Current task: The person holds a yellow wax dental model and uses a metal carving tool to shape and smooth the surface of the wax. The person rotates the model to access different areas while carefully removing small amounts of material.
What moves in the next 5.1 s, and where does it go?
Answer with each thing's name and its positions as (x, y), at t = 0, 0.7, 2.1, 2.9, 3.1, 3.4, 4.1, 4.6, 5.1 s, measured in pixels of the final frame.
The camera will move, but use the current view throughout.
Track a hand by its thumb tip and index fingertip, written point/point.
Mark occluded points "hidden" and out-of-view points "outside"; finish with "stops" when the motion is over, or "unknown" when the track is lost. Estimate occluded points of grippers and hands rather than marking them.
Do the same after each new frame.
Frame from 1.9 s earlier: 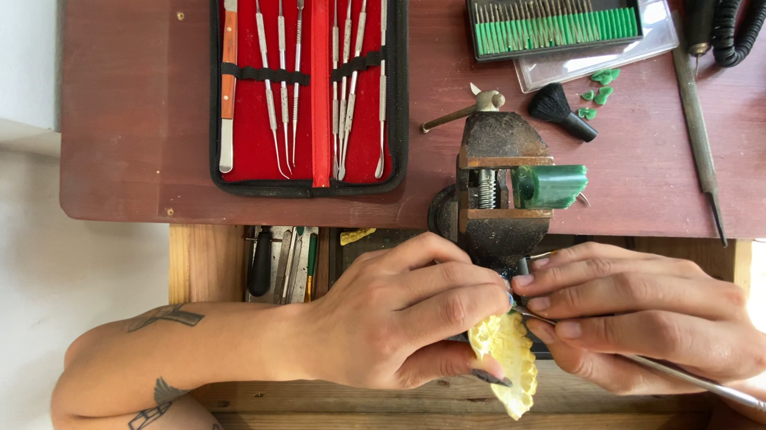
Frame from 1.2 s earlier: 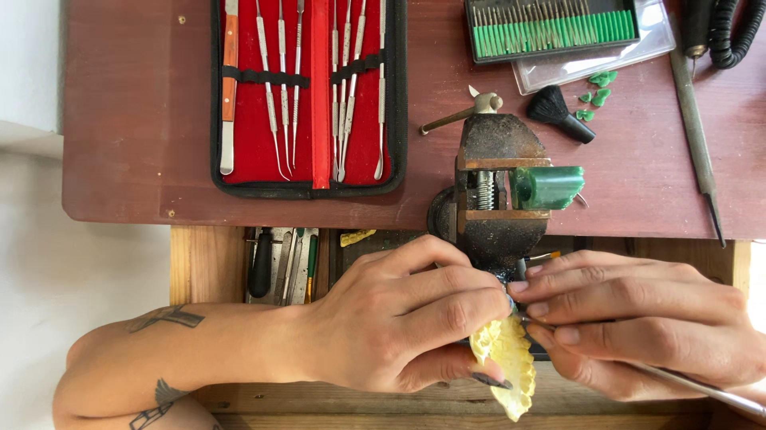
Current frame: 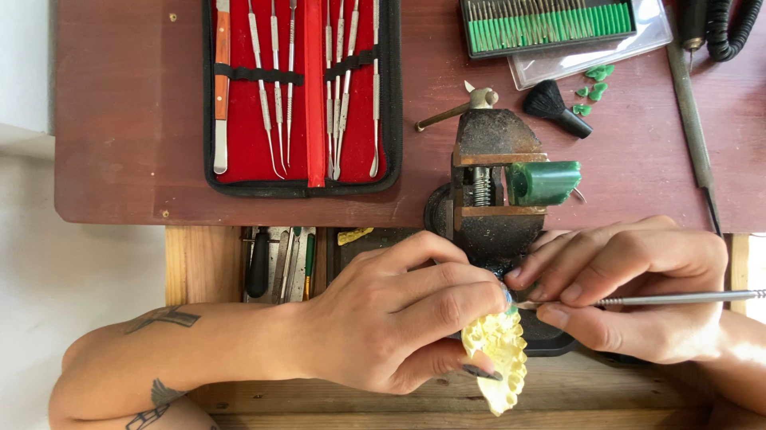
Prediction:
yellow dental model: (498, 352) (492, 347) (483, 336) (482, 336) (483, 335) (483, 336) (487, 340) (492, 343) (497, 345)
metal carving tool: (658, 300) (652, 338) (651, 320) (654, 320) (655, 321) (655, 323) (647, 362) (637, 374) (638, 382)
left hand: (471, 364)/(501, 300) (469, 351)/(500, 294) (468, 333)/(496, 255) (463, 332)/(498, 280) (463, 330)/(496, 279) (465, 331)/(497, 281) (464, 335)/(494, 289) (473, 338)/(493, 292) (469, 344)/(499, 295)
right hand: (555, 324)/(571, 306) (568, 349)/(569, 335) (570, 332)/(569, 327) (571, 338)/(567, 328) (574, 339)/(570, 329) (568, 338)/(567, 325) (548, 354)/(557, 334) (544, 356)/(557, 343) (548, 361)/(559, 347)

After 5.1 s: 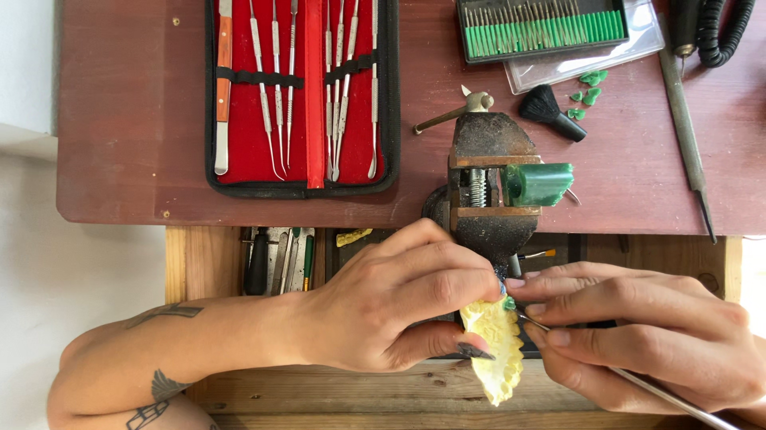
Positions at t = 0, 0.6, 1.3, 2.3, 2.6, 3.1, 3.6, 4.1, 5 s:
yellow dental model: (496, 343) (500, 344) (502, 344) (503, 344) (505, 345) (510, 351) (511, 353) (511, 360) (482, 343)
metal carving tool: (634, 380) (630, 384) (627, 388) (632, 383) (632, 383) (631, 390) (632, 390) (632, 393) (644, 272)
left hand: (469, 341)/(498, 294) (482, 348)/(497, 294) (482, 350)/(497, 296) (485, 352)/(499, 295) (485, 353)/(502, 297) (494, 360)/(508, 307) (495, 364)/(508, 311) (499, 369)/(509, 314) (461, 341)/(488, 281)
right hand: (546, 360)/(557, 346) (542, 361)/(562, 355) (536, 367)/(554, 353) (542, 359)/(556, 345) (539, 359)/(554, 346) (540, 369)/(556, 349) (536, 367)/(554, 349) (544, 370)/(559, 359) (539, 316)/(561, 300)

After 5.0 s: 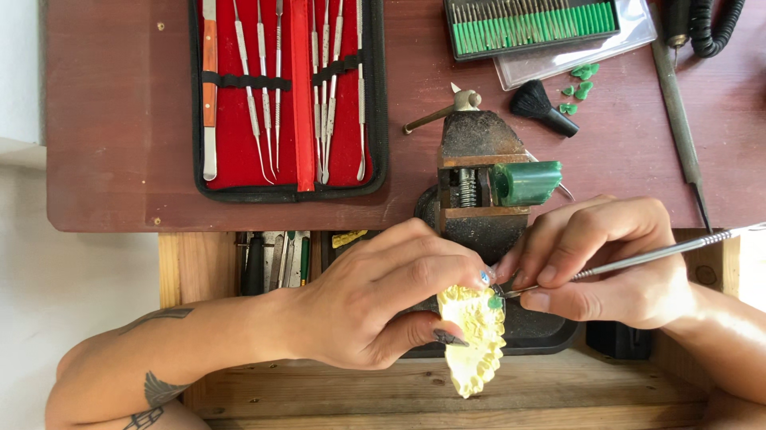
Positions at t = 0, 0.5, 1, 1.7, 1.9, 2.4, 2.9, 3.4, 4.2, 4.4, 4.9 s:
yellow dental model: (475, 336) (474, 337) (475, 337) (478, 340) (477, 338) (473, 334) (476, 327) (452, 312) stops
metal carving tool: (638, 259) (635, 266) (633, 261) (639, 263) (640, 265) (647, 295) (640, 311) (639, 323) (628, 306) (627, 309) (628, 326)
left hand: (454, 334)/(480, 273) (458, 332)/(480, 275) (456, 332)/(481, 275) (459, 337)/(483, 283) (458, 332)/(484, 276) (447, 329)/(484, 273) (446, 323)/(495, 260) (437, 357)/(479, 263) (445, 350)/(494, 254) (444, 350)/(491, 253) (441, 369)/(495, 257)
right hand: (533, 307)/(555, 290) (530, 313)/(548, 295) (527, 309)/(549, 293) (530, 310)/(551, 296) (529, 316)/(550, 298) (546, 335)/(563, 315) (544, 328)/(549, 323) (553, 336)/(551, 332) (531, 332)/(541, 321) stops

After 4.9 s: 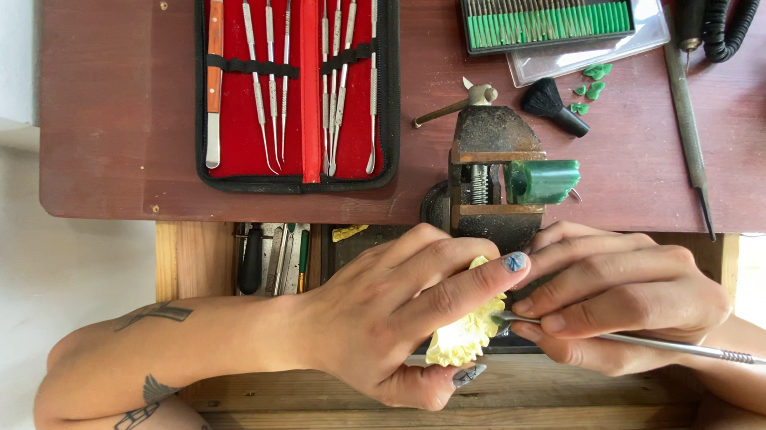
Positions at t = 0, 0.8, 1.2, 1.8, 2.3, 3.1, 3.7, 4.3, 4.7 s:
yellow dental model: (464, 328) (469, 339) (474, 338) (473, 348) (474, 348) (473, 341) (474, 343) (474, 349) (473, 349)
metal carving tool: (640, 340) (645, 304) (645, 311) stops
left hand: (453, 382)/(509, 268) (473, 374)/(497, 287) (477, 391)/(487, 283) (469, 390)/(496, 297) (471, 388)/(498, 295) (462, 394)/(495, 289) (465, 396)/(493, 293) (474, 386)/(500, 298) (472, 389)/(501, 298)
right hand: (541, 342)/(550, 330) (537, 325)/(572, 311) (532, 336)/(564, 323) (537, 341)/(559, 326) (543, 349)/(561, 330) (538, 346)/(557, 329) (548, 343)/(559, 326) stops

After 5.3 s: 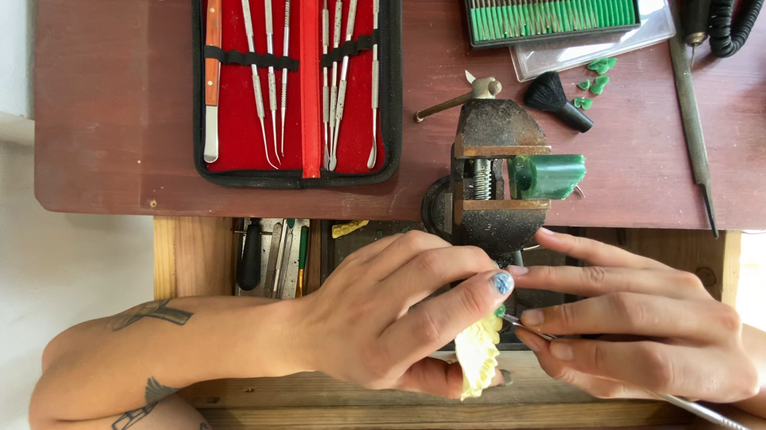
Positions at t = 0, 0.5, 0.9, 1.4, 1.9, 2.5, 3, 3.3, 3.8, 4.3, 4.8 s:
yellow dental model: (478, 340) (480, 349) (481, 349) (480, 347) (479, 345) (479, 345) (477, 344) (475, 343) (455, 332) (430, 331) (434, 351)
metal carving tool: (625, 376) (623, 380) (622, 381) (624, 374) (647, 314) (649, 313) (642, 303) (642, 306) (681, 343) (669, 388) (679, 401)
left hand: (458, 393)/(497, 284) (473, 393)/(500, 295) (487, 387)/(499, 296) (472, 392)/(497, 296) (473, 393)/(503, 292) (479, 389)/(501, 292) (489, 386)/(494, 292) (476, 392)/(491, 291) (459, 360)/(446, 312) (454, 347)/(431, 320) (456, 382)/(449, 332)
right hand: (531, 348)/(547, 346) (530, 359)/(546, 351) (522, 346)/(545, 350) (522, 337)/(556, 338) (550, 335)/(569, 326) (551, 340)/(576, 329) (542, 331)/(569, 318) (543, 337)/(566, 320) (567, 340)/(600, 335) (541, 367)/(578, 372) (609, 411)/(572, 359)

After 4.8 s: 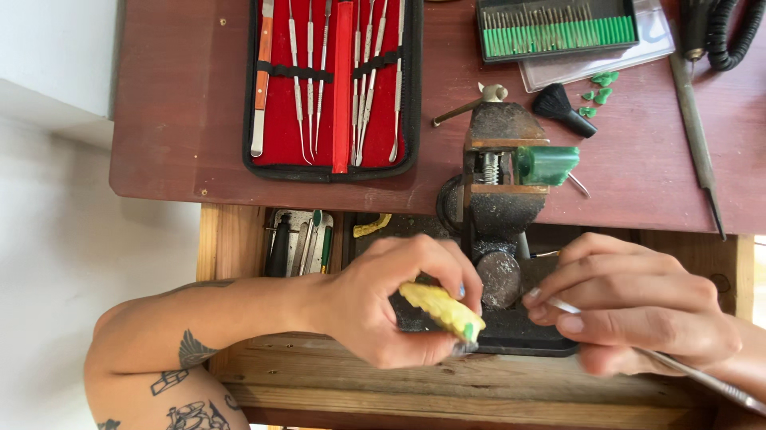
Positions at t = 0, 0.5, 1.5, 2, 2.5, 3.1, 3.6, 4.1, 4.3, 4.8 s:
yellow dental model: (443, 312) (482, 347) (498, 342) (502, 344) (488, 349) (510, 349) (487, 312) (479, 292) (477, 293) (475, 272)
metal carving tool: (658, 356) (612, 406) (610, 407) (604, 409) (611, 409) (684, 353) (752, 324) (720, 158) (737, 206) (691, 226)
left hand: (463, 342)/(456, 293) (491, 349)/(473, 327) (485, 328)/(481, 330) (489, 329)/(486, 329) (480, 340)/(479, 331) (488, 373)/(514, 320) (472, 331)/(497, 257) (461, 304)/(488, 239) (458, 310)/(482, 248) (458, 277)/(475, 214)
right hand: (598, 368)/(566, 324) (498, 356)/(555, 371) (512, 367)/(537, 365) (517, 374)/(528, 361) (508, 361)/(564, 377) (548, 340)/(623, 338) (616, 318)/(646, 302) (700, 230)/outside (713, 270)/(680, 233) outside/(729, 234)

